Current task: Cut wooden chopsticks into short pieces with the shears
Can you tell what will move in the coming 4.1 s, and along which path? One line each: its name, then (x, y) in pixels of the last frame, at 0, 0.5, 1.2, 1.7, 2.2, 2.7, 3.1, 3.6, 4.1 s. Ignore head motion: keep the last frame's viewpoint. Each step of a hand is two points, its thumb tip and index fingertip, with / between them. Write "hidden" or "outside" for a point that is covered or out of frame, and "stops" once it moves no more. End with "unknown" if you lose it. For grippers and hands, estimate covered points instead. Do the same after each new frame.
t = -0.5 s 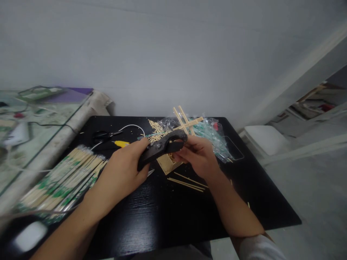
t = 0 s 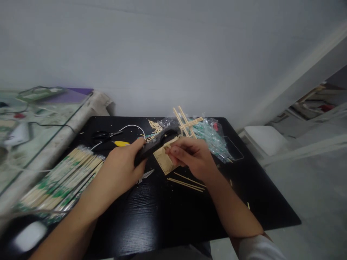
black cutting shears: (155, 144) (143, 140) (141, 133) (139, 129) (134, 122) (136, 143) (123, 162) (117, 165) (149, 152)
wooden chopstick: (188, 167) (187, 171) (169, 175) (171, 171) (171, 165) (168, 160) (159, 185) (151, 190) (165, 188)
wooden chopstick: (185, 186) (185, 186) (185, 186) (185, 186) (185, 186) (185, 186) (185, 186) (183, 187) (171, 189)
left hand: (144, 155)/(144, 155) (140, 148)/(134, 149) (146, 140)/(138, 147) (145, 135)/(138, 141) (147, 128)/(148, 124) (148, 155)/(141, 164) (140, 175)/(137, 176) (134, 175)/(129, 178) (159, 166)/(152, 166)
right hand: (171, 148)/(170, 156) (172, 144)/(165, 139) (167, 145)/(171, 140) (168, 147)/(171, 141) (169, 149)/(171, 144) (196, 154)/(200, 154) (179, 196)/(183, 195) (191, 186)/(184, 186) (169, 193)/(168, 193)

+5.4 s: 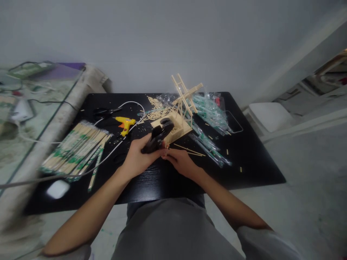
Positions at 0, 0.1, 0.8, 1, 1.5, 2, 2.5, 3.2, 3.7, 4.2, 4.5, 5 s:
black cutting shears: (157, 137) (155, 139) (154, 140) (150, 140) (154, 143) (153, 145) (153, 143) (144, 151) (152, 152) (151, 153) (151, 154) (137, 150)
wooden chopstick: (165, 149) (164, 150) (163, 150) (164, 149) (164, 150) (164, 153) (164, 153) (163, 151) (163, 150) (162, 150) (161, 151) (157, 154)
wooden chopstick: (166, 151) (166, 151) (164, 151) (165, 151) (166, 152) (165, 155) (165, 154) (165, 154) (165, 155) (168, 155) (170, 154) (174, 154)
left hand: (167, 149)/(163, 147) (167, 150)/(162, 147) (165, 150)/(162, 147) (164, 149)/(161, 147) (165, 151)/(163, 149) (164, 152)/(161, 150) (165, 151)/(163, 150) (134, 157)/(135, 142) (139, 158)/(141, 148) (132, 159)/(137, 157) (128, 159)/(135, 156) (129, 155)/(134, 143)

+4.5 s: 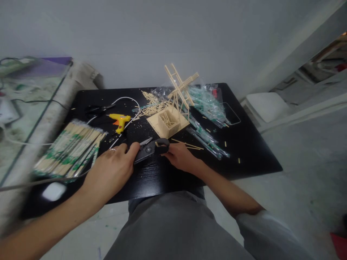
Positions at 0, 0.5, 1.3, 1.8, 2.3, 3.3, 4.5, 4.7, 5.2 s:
black cutting shears: (147, 150) (133, 147) (147, 156) (149, 157) (149, 161) (150, 162) (153, 163) (153, 163) (145, 155)
wooden chopstick: (158, 147) (154, 150) (166, 163) (164, 159) (169, 171) (169, 173) (172, 196) (176, 190) (179, 193)
wooden chopstick: (168, 150) (172, 149) (177, 152) stops
left hand: (124, 157)/(132, 154) (125, 153)/(129, 140) (150, 157)/(144, 167) (151, 158)/(145, 164) (151, 165)/(149, 165) (153, 166)/(151, 165) (150, 159)/(141, 179) (148, 163)/(138, 178) (158, 166)/(160, 162)
right hand: (160, 152)/(160, 156) (166, 154)/(162, 152) (158, 157)/(158, 161) (161, 156)/(159, 162) (164, 163)/(163, 172) (164, 164)/(166, 179) (160, 177)/(156, 156) (163, 174)/(160, 149) (163, 183)/(154, 163)

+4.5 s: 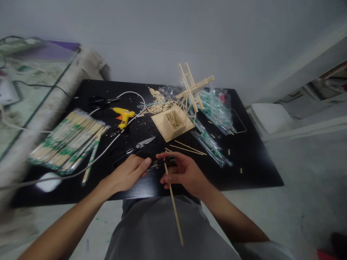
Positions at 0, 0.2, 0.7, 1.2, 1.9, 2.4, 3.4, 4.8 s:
black cutting shears: (155, 164) (154, 163) (147, 155) (149, 151) (152, 125) (155, 101) (164, 108) (163, 108)
wooden chopstick: (173, 202) (178, 197) (181, 199) (181, 197) (185, 144) (179, 101) hidden hidden
left hand: (152, 159)/(140, 179) (149, 164)/(137, 177) (160, 168)/(161, 164) (158, 164)/(155, 165) unknown
right hand: (163, 181)/(159, 157) (165, 177)/(165, 151) (165, 187)/(157, 165) (167, 183)/(157, 163) (173, 134)/(167, 132) (175, 97)/(171, 98) (179, 101)/(177, 106) (178, 102)/(179, 111)

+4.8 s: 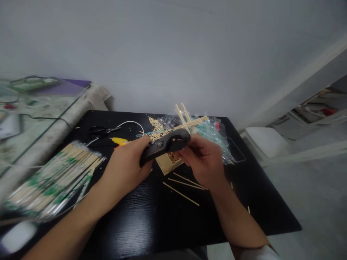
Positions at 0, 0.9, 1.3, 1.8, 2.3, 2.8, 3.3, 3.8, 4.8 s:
left hand: (148, 155)/(145, 157) (145, 160)/(148, 160) (147, 160)/(146, 160) (144, 160)/(148, 159) (143, 158)/(147, 158) (144, 158)/(146, 158) (143, 158)/(144, 158) (143, 160)/(146, 159) (143, 161)/(149, 157)
right hand: (176, 145)/(178, 153) (178, 149)/(180, 159) (178, 150)/(178, 161) (178, 150)/(183, 166) (175, 147)/(175, 154) (173, 148)/(176, 158) (174, 146)/(175, 156) (174, 148)/(176, 162) (176, 149)/(178, 164)

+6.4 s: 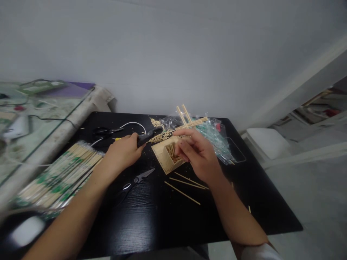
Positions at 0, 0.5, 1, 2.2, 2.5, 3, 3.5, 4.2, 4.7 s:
black cutting shears: (147, 136) (146, 133) (145, 128) (145, 124) (138, 120) (154, 165) (132, 193) (145, 204) (138, 214)
wooden chopstick: hidden (179, 149) (178, 148) (182, 170) (178, 186) (180, 181) (181, 179) (185, 181) (185, 181)
wooden chopstick: (182, 193) (182, 193) (182, 193) (182, 193) (175, 192) (180, 188) (181, 180) (185, 182) (185, 182)
left hand: (146, 143)/(138, 144) (149, 138)/(137, 143) (149, 133)/(144, 136) (155, 138)/(145, 146) (151, 135)/(140, 146) (156, 172)/(148, 177) (134, 203)/(131, 200) (144, 213)/(147, 195) (128, 205)/(129, 196)
right hand: (179, 141)/(173, 135) (178, 141)/(171, 138) (179, 141)/(173, 138) (172, 150)/(178, 147) (163, 186)/(165, 187) (181, 186)/(181, 177) (188, 182)/(184, 180) (178, 195)/(175, 191) (174, 188)/(173, 191)

